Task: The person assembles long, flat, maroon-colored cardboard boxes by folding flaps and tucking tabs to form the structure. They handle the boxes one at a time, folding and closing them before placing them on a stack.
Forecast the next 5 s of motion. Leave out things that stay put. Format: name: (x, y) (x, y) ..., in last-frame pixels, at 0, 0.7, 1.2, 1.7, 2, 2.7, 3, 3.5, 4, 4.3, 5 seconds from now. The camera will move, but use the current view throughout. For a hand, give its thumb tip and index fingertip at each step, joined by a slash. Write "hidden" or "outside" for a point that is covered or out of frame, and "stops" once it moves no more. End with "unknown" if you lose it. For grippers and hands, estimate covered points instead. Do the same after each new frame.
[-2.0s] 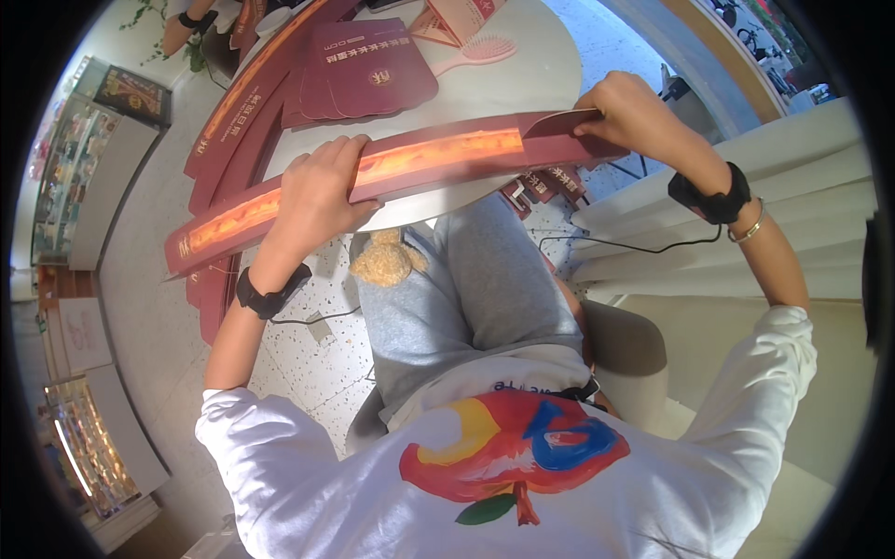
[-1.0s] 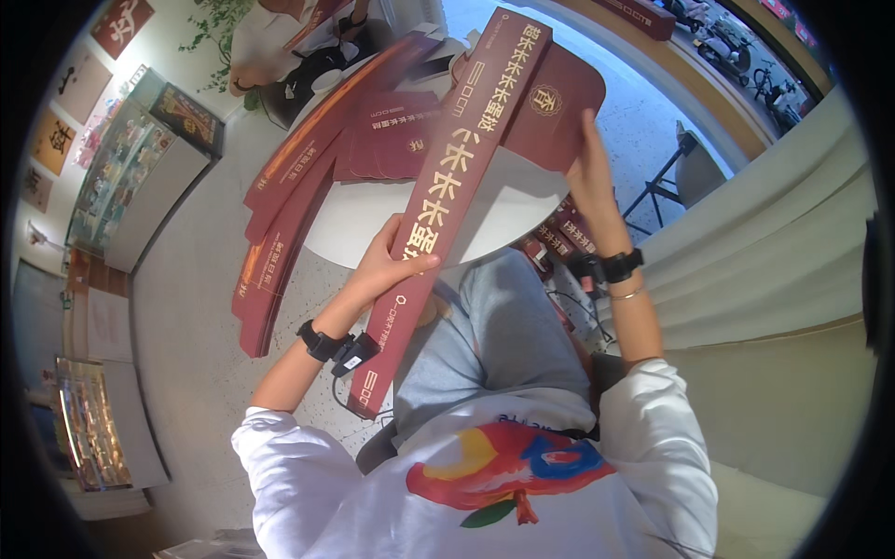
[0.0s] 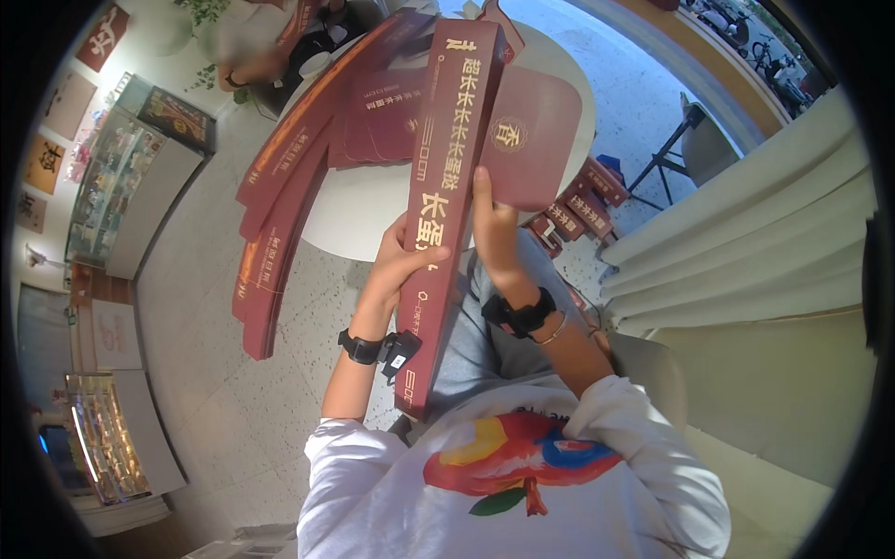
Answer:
long maroon cardboard box: (439, 217) (460, 210) (404, 195) (408, 206) (398, 211) (466, 177) (465, 167) (458, 159) (454, 182) (423, 174) (306, 186)
maroon cardboard sleeve with rounded tab: (496, 129) (496, 128) (433, 75) (439, 111) (436, 161) (505, 159) (502, 169) (498, 156) (492, 189) (468, 193) (265, 201)
left hand: (448, 248)/(437, 215) (443, 276)/(455, 259) (424, 279)/(416, 247) (426, 292)/(404, 257) (419, 291)/(397, 254) (479, 281)/(455, 235) (481, 287)/(460, 244) (467, 286)/(448, 235) (474, 326)/(461, 282) (458, 296)/(444, 255) (353, 277)/(409, 239)
right hand: (478, 170)/(470, 162) (493, 152)/(475, 159) (436, 115)/(434, 128) (448, 159)/(448, 164) (450, 210)/(447, 216) (507, 198)/(490, 188) (502, 211)/(487, 201) (499, 196)/(480, 200) (487, 234)/(479, 224) (478, 237)/(473, 221) (382, 387)/(367, 371)

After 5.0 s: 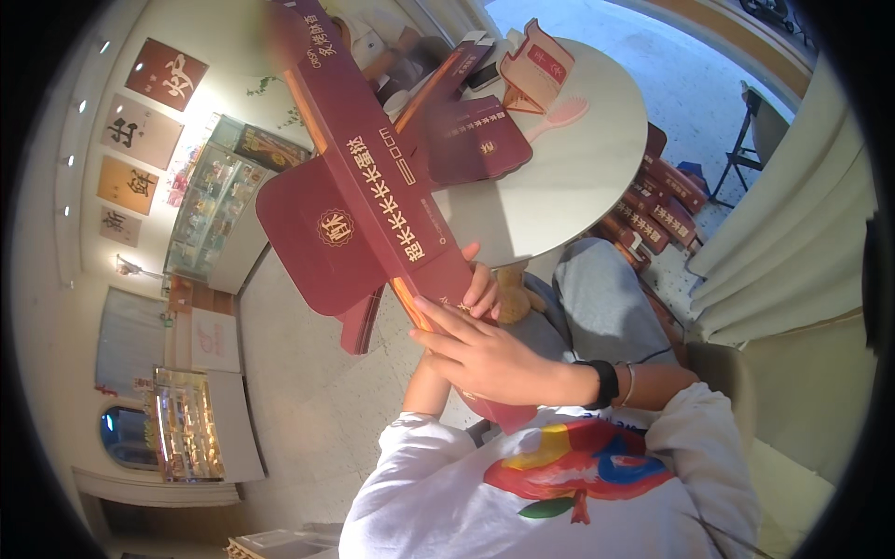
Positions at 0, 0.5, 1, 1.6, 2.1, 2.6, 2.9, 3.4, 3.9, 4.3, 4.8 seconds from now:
long maroon cardboard box: (392, 203) (408, 162) (602, 148) (747, 166) (675, 173) (658, 171) (673, 185) stops
maroon cardboard sleeve with rounded tab: (357, 212) (407, 130) (632, 131) (759, 164) (673, 151) (653, 150) hidden hidden hidden hidden hidden
long maroon cardboard box: (441, 81) (441, 81) (441, 81) (441, 81) (441, 81) (441, 81) (441, 81) (441, 81) (384, 153) (393, 143) (333, 160)
left hand: (430, 272)/(474, 240) (489, 185)/(475, 156) (561, 137)/(540, 120) (556, 192)/(553, 168) (546, 206)/(534, 177) (542, 208)/(532, 181) (542, 212)/(533, 183) (449, 228)/(428, 200) (389, 196)/(348, 176) (399, 192)/(366, 174) (347, 219)/(310, 202)
right hand: (451, 368)/(439, 353) (560, 260)/(566, 166) (746, 252)/(736, 203) (785, 278)/(787, 271) (706, 218)/(718, 212) (689, 176)/(691, 164) (692, 135)/(685, 128) (518, 173)/(495, 151) (531, 170)/(510, 153) (529, 197)/(503, 169) (480, 207)/(460, 167)

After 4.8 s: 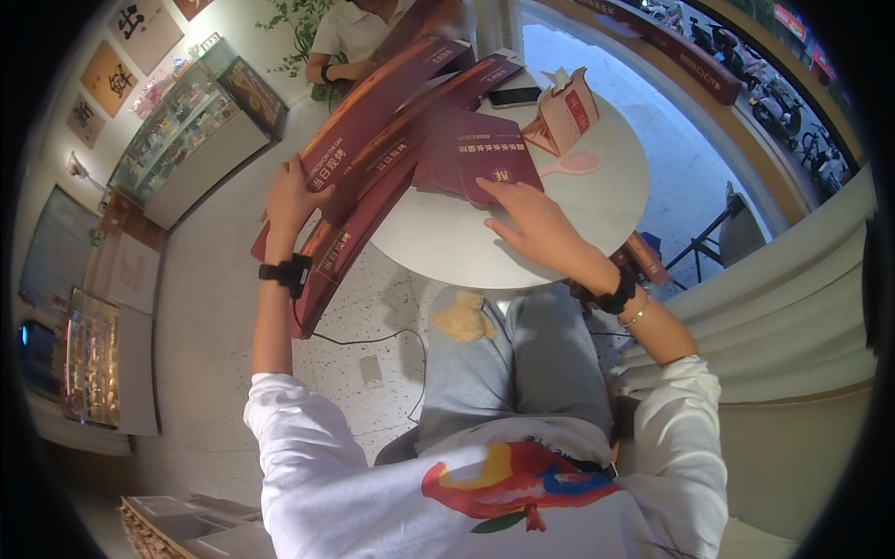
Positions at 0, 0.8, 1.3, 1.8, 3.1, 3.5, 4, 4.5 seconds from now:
long maroon cardboard box: (357, 123) (534, 216) (540, 249) (540, 262) (532, 275) (535, 265) (524, 273) (520, 260)
left hand: (333, 188)/(300, 157) (486, 328)/(477, 269) (489, 339)/(491, 300) (474, 330)/(476, 314) (515, 328)/(518, 256) (561, 290)/(557, 232) (477, 331)/(483, 291) (450, 302)/(441, 261)
right hand: (490, 226)/(484, 180) (498, 268)/(511, 237) (543, 215)/(551, 190) (583, 211)/(588, 190) (625, 206)/(629, 180) (570, 238)/(566, 208) (569, 237)/(564, 205) (554, 245)/(563, 209)

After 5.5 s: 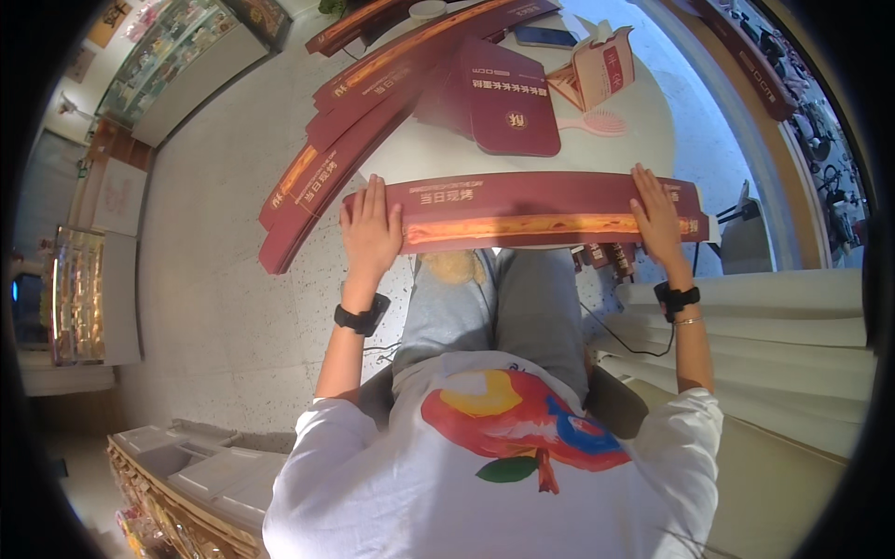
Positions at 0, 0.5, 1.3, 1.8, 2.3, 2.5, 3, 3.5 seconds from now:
long maroon cardboard box: (520, 212) (517, 210) (531, 206) (532, 218) (510, 220) (500, 225) (533, 193) (555, 211)
left hand: (397, 206)/(378, 179) (497, 207)/(480, 173) (436, 217)/(411, 184) (504, 268)/(497, 199) (357, 298)/(375, 257) (368, 330)/(360, 267) (461, 246)/(462, 163) (444, 300)/(437, 238)
right hand: (634, 200)/(636, 169) (548, 197)/(546, 163) (591, 193)/(605, 162) (633, 178)/(639, 153) (637, 178)/(644, 152) (636, 176)/(641, 151) (693, 225)/(682, 223) (632, 183)/(653, 181)

